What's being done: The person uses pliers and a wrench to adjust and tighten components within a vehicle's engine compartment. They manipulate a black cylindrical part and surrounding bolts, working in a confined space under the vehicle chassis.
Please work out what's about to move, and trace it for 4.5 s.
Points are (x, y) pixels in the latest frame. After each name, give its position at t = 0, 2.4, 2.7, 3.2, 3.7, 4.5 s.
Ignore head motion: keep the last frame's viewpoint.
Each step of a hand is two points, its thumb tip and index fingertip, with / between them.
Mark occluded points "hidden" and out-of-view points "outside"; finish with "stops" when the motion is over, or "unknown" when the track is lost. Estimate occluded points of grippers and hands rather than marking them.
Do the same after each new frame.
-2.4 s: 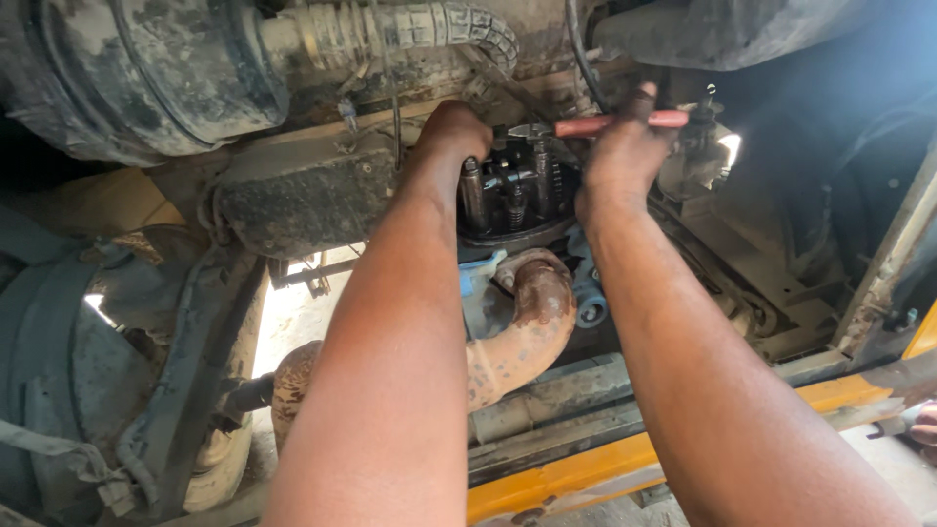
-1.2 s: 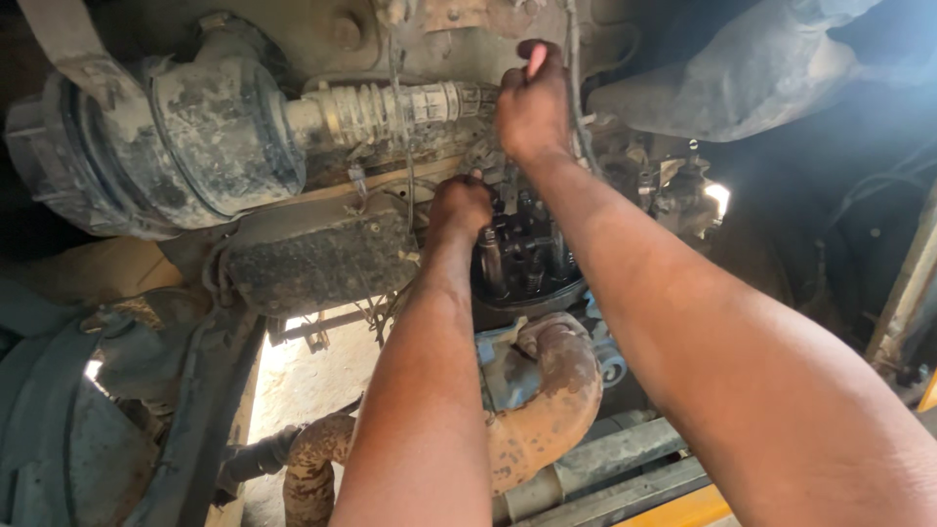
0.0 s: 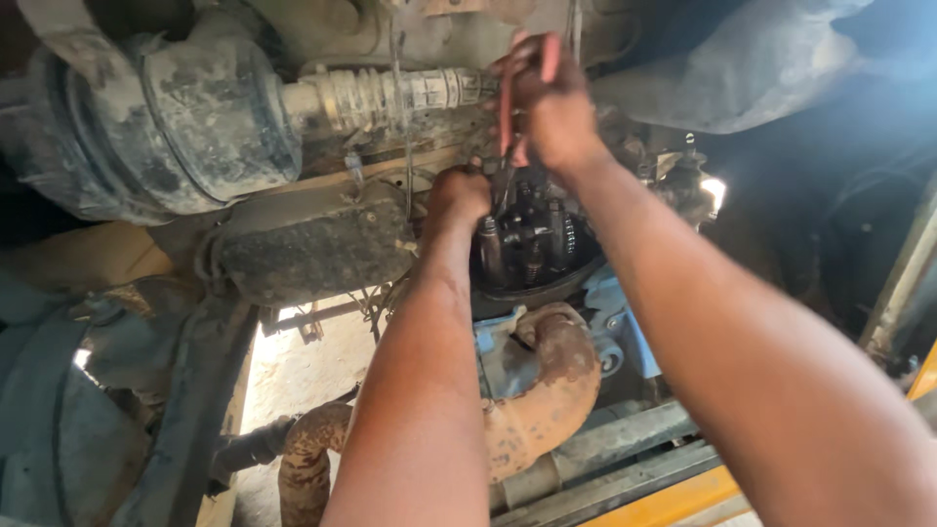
red-handled pliers: (515, 114) (598, 248) (632, 236) (649, 239) (628, 116) (610, 148)
right hand: (528, 68)/(525, 48) (644, 150)/(581, 168) (712, 149)/(642, 163) (744, 163)/(680, 168) (629, 100)/(597, 81) (622, 202)/(600, 88)

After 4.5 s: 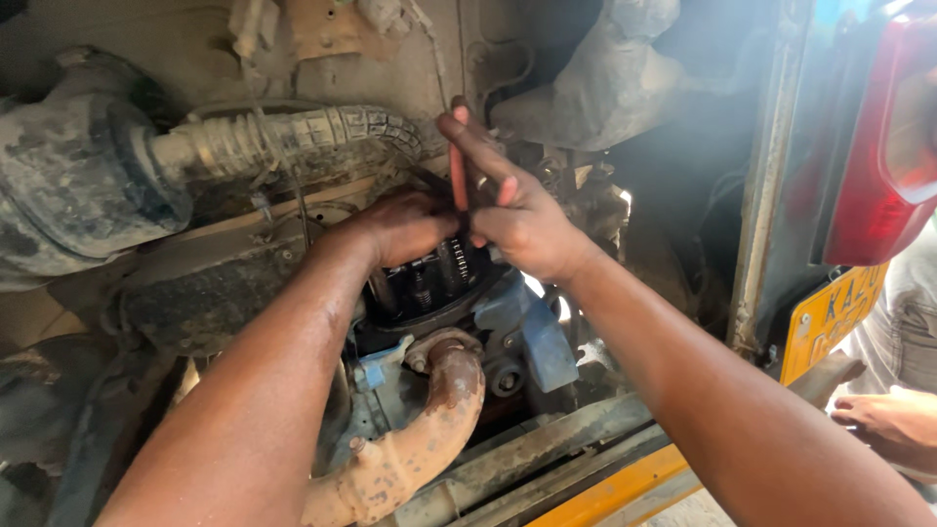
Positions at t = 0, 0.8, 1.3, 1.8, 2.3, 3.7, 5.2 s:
red-handled pliers: (467, 176) (451, 170) (468, 176) (447, 182) (457, 194) (452, 173) (447, 160)
left hand: (469, 225)/(469, 224) (461, 200)/(459, 192) (443, 187)/(449, 190) (428, 170)/(424, 154) (428, 184)/(441, 176) (432, 187)/(426, 183) (360, 213)/(377, 219)
right hand: (485, 225)/(449, 120) (429, 98)/(422, 90) (477, 158)/(459, 157) (405, 99)/(410, 137) (478, 203)/(463, 166) (459, 132)/(450, 138) (454, 112)/(437, 134)

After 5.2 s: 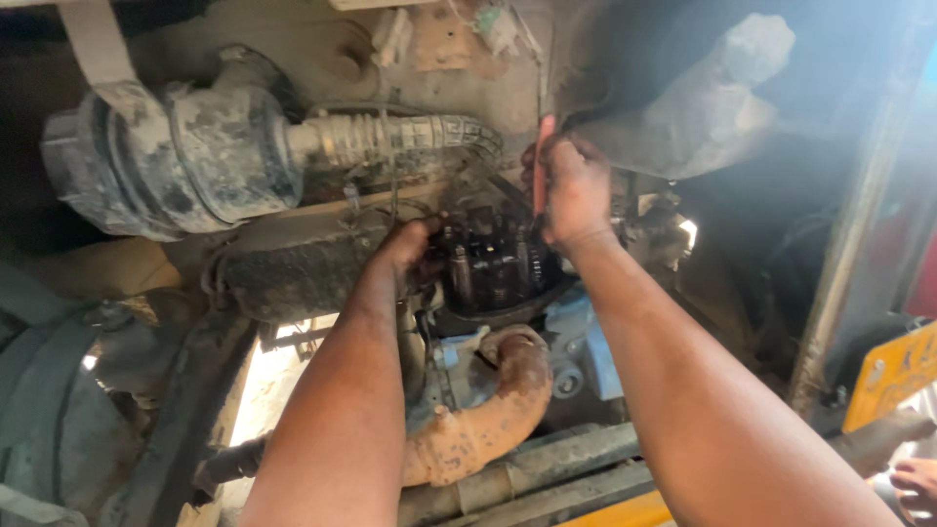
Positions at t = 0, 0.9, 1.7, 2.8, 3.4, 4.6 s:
left hand: (442, 216)/(454, 223) (467, 229)/(466, 222) (467, 233)/(462, 230) (511, 290)/(497, 272) (510, 282)/(494, 268) (509, 270)/(498, 241)

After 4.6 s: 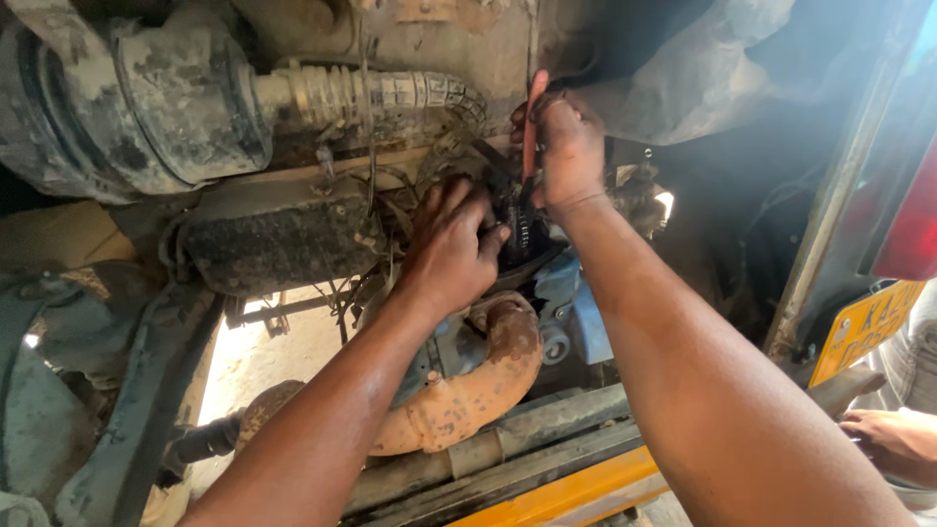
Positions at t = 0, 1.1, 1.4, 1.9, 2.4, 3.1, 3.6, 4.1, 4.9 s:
left hand: (503, 238)/(491, 207) (509, 246)/(491, 224) (509, 249)/(489, 227) (506, 247)/(487, 234) (507, 248)/(487, 233) (505, 248)/(488, 233) (503, 243)/(489, 196) stops
right hand: (549, 103)/(524, 117) (659, 438)/(639, 432) (577, 236)/(567, 203) (544, 229)/(532, 197) (524, 205)/(527, 202) (529, 201)/(529, 213) (540, 227)/(521, 204) (542, 221)/(527, 208) (533, 252)/(532, 186)

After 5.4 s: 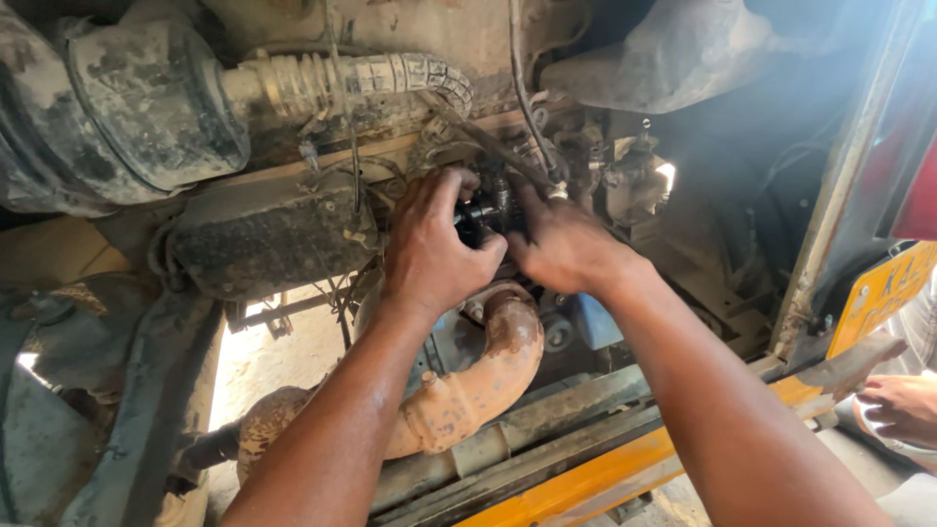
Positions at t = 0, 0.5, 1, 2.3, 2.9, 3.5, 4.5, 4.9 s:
left hand: (496, 232)/(473, 181) (495, 233)/(473, 183) (488, 230)/(478, 221) (483, 226)/(470, 217) (483, 225)/(470, 216) (484, 228)/(468, 206) (461, 213)/(453, 199) (449, 206)/(438, 195)
right hand: (513, 236)/(528, 178) (504, 242)/(533, 171) (526, 228)/(522, 191) (527, 223)/(527, 217) (530, 224)/(527, 214) (530, 227)/(529, 219) (542, 236)/(537, 190) (522, 181)/(517, 168)

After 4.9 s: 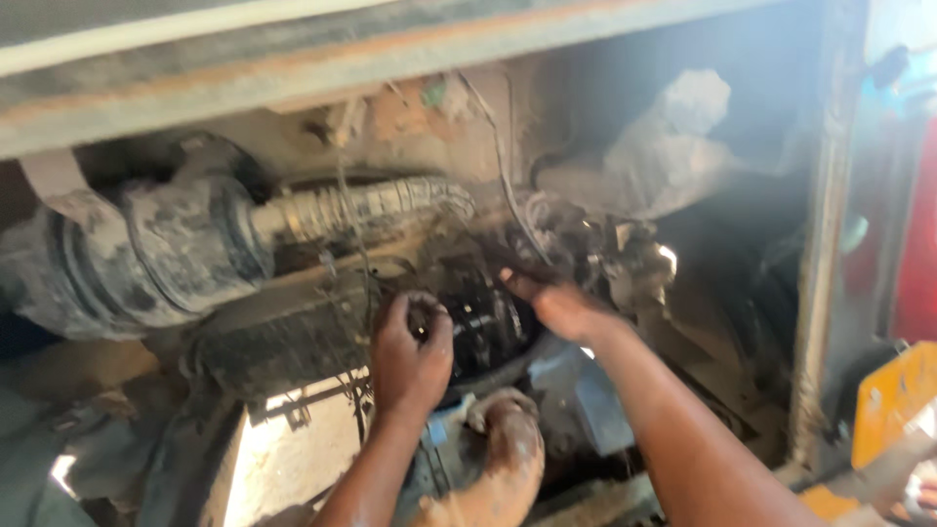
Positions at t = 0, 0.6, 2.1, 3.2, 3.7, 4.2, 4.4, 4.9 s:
left hand: (440, 314)/(430, 304) (407, 281)/(425, 287) (323, 309)/(336, 306) (429, 332)/(418, 295) (427, 325)/(411, 298) (421, 315)/(413, 298) stops
right hand: (508, 283)/(506, 266) (521, 293)/(512, 285) (513, 285)/(509, 274) (516, 273)/(520, 262) (522, 363)/(513, 349) (497, 377)/(486, 365) (507, 385)/(484, 369) (510, 382)/(475, 366)

